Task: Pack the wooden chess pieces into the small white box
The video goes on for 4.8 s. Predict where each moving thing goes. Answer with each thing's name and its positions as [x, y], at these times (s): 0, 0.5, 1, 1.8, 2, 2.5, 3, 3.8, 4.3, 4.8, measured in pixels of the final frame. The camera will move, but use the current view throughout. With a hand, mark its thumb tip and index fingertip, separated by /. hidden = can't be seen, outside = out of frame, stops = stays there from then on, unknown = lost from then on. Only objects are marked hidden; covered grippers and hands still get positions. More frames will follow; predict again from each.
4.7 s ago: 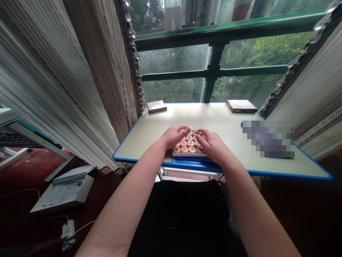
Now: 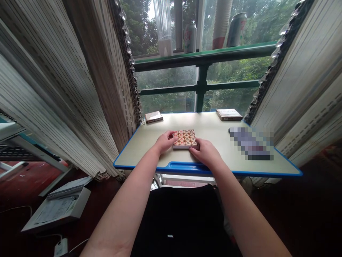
small white box of wooden chess pieces: [184, 138] [185, 139] [185, 139] [183, 138] [182, 137] [176, 131] stops
left hand: [178, 137]/[177, 133] [178, 136]/[176, 132] [175, 135]/[174, 132] [168, 129]/[171, 132] [164, 129]/[164, 130] [159, 128]/[159, 127] [165, 124]/[166, 126] [169, 127]/[169, 127] stops
right hand: [192, 147]/[193, 142] [192, 147]/[194, 144] [191, 147]/[194, 143] [189, 146]/[194, 142] [188, 146]/[194, 141] [183, 138]/[187, 133] [187, 125]/[185, 128] [177, 132]/[177, 132] [177, 132]/[177, 132] [186, 124]/[186, 123]

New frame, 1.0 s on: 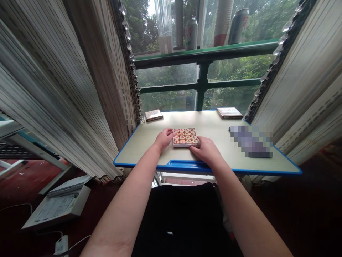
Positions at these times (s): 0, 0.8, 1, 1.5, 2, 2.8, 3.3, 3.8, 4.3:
small white box of wooden chess pieces: [185, 137] [183, 136] [182, 136] [176, 130] stops
left hand: [175, 133]/[174, 130] [168, 127]/[171, 131] [164, 127]/[164, 128] [159, 127]/[159, 125] [165, 122]/[166, 124] [169, 126]/[169, 125] [169, 123]/[170, 127] [168, 126]/[170, 126] [167, 128]/[170, 125]
right hand: [192, 146]/[194, 142] [189, 144]/[194, 140] [189, 144]/[194, 140] [183, 136]/[187, 132] [187, 124]/[185, 127] [177, 130]/[177, 131] [177, 130]/[177, 131] [186, 123]/[186, 121] [185, 124]/[185, 124]

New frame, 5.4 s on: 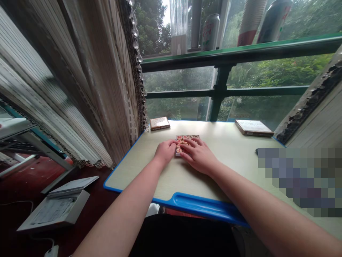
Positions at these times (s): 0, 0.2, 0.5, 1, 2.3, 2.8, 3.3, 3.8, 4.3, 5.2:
left hand: [174, 144]/[179, 144] [174, 144]/[179, 144] [174, 143]/[179, 144] [174, 144]/[178, 144] [174, 144]/[179, 139] [172, 143]/[177, 139] [172, 147]/[177, 138] [171, 149]/[177, 140] [170, 151]/[177, 143] [171, 141]/[174, 140]
right hand: [181, 153]/[180, 146] [181, 153]/[179, 145] [180, 153]/[179, 145] [180, 153]/[179, 145] [179, 149]/[181, 139] [196, 137]/[198, 136] [197, 141]/[192, 141] [188, 156]/[194, 130] [195, 160]/[196, 131] [194, 160]/[195, 132]

